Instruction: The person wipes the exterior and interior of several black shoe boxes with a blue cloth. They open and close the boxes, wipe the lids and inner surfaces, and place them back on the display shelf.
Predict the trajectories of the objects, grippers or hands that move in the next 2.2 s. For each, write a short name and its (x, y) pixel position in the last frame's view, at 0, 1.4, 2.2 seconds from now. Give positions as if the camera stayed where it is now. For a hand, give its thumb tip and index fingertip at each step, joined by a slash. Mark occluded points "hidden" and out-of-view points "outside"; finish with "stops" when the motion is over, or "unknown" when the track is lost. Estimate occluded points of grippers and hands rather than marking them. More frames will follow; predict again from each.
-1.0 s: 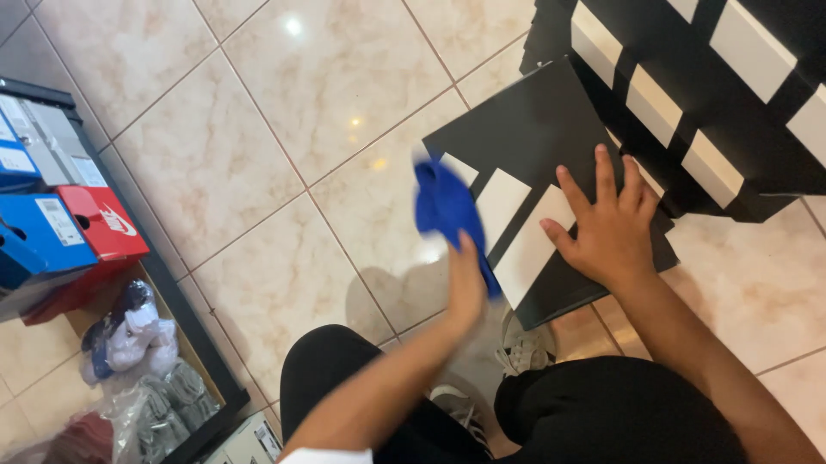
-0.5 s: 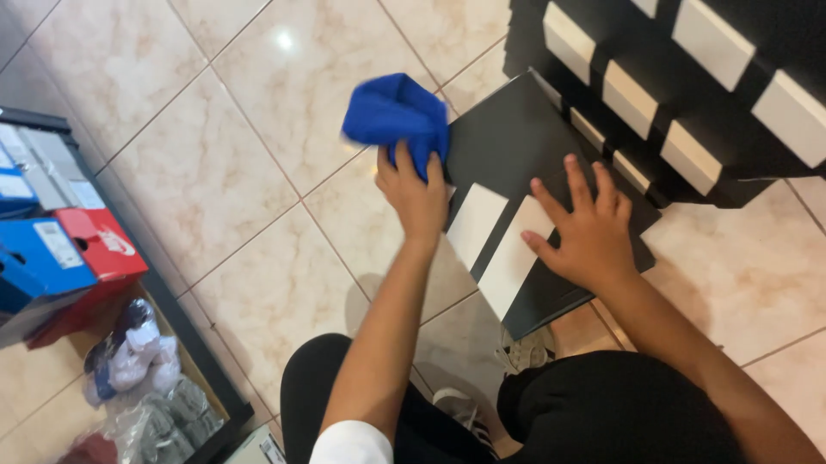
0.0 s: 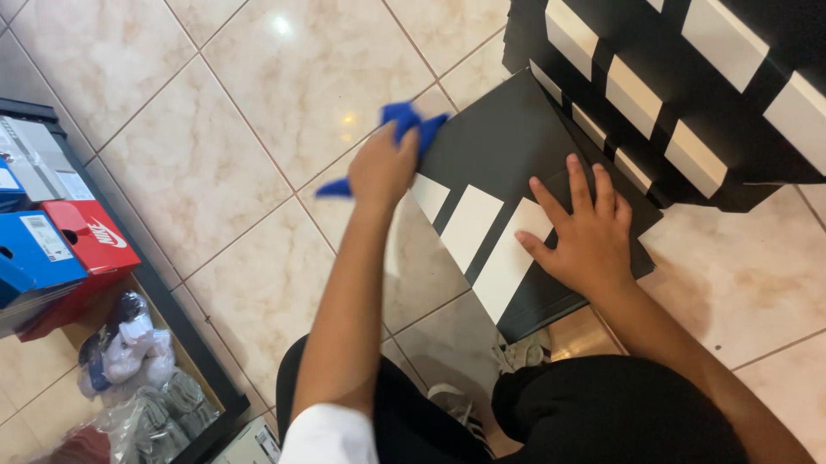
blue cloth: (400, 131) (616, 224) (534, 182)
left hand: (418, 133)/(406, 132) (455, 233)/(428, 200) (533, 190)/(527, 169)
right hand: (517, 235)/(534, 183) (619, 218)/(629, 165) (605, 350)/(653, 199)

